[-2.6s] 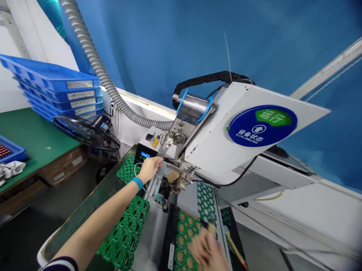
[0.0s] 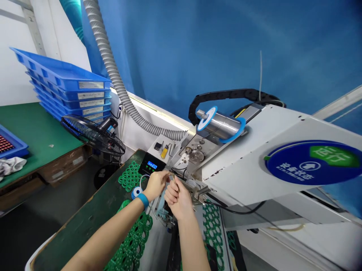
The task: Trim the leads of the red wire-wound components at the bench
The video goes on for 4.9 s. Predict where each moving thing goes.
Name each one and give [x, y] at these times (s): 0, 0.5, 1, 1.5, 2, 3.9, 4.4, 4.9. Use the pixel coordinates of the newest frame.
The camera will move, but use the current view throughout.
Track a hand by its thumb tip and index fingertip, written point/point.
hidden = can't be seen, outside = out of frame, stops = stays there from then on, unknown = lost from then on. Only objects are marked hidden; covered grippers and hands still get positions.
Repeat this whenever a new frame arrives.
tan-handled metal hand tool: [171, 179] [173, 179] [174, 181] [174, 182] [173, 182] outside outside hidden
thin white solder feed tube: [141, 179] [142, 180] [141, 181] [141, 180] [141, 180] hidden hidden [153, 206]
right hand: [174, 174]/[176, 189] [176, 174]/[178, 189] [176, 174]/[178, 189] [177, 174]/[178, 190] [176, 173]/[178, 189] outside outside outside

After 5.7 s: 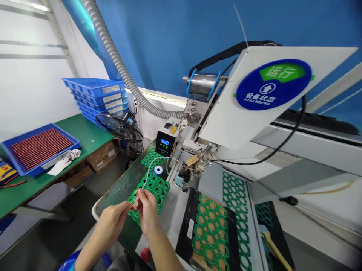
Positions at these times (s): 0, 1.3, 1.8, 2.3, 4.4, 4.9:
length of solder wire: [134, 199] [115, 226] outside outside hidden hidden
thin white solder feed tube: [158, 158] [158, 153] [154, 155] [160, 148] stops
right hand: [139, 188]/[136, 194] [154, 178]/[152, 182] [147, 183]/[148, 184] outside/[90, 246] [39, 220]/[48, 216] unknown

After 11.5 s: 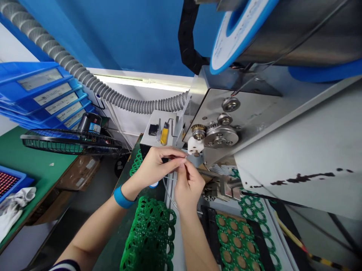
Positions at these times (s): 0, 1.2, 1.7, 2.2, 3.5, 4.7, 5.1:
thin white solder feed tube: [166, 190] [167, 192] [155, 164] stops
left hand: [186, 161]/[188, 160] [189, 154]/[194, 155] [171, 198]/[173, 193] [191, 189]/[186, 191] [196, 193]/[190, 193] [197, 193]/[191, 187] [197, 195]/[189, 184]
right hand: [180, 164]/[174, 157] [183, 157]/[176, 153] [174, 256]/[164, 247] outside unknown

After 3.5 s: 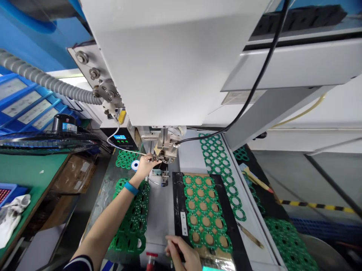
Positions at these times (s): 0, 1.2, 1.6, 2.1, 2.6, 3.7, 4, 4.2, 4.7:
left hand: [161, 161]/[157, 163] [161, 160]/[158, 158] [161, 162]/[155, 156] [160, 159]/[156, 155] [157, 157]/[155, 157] [161, 162]/[152, 154] stops

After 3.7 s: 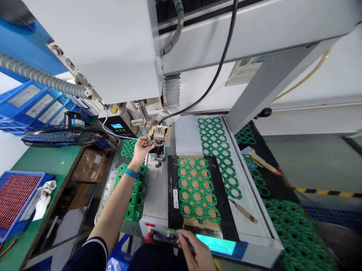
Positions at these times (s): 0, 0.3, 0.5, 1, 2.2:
right hand: [181, 237]/[176, 234] [177, 242]/[171, 238] [173, 245]/[168, 240] [171, 241]/[166, 238] [171, 229]/[166, 229]

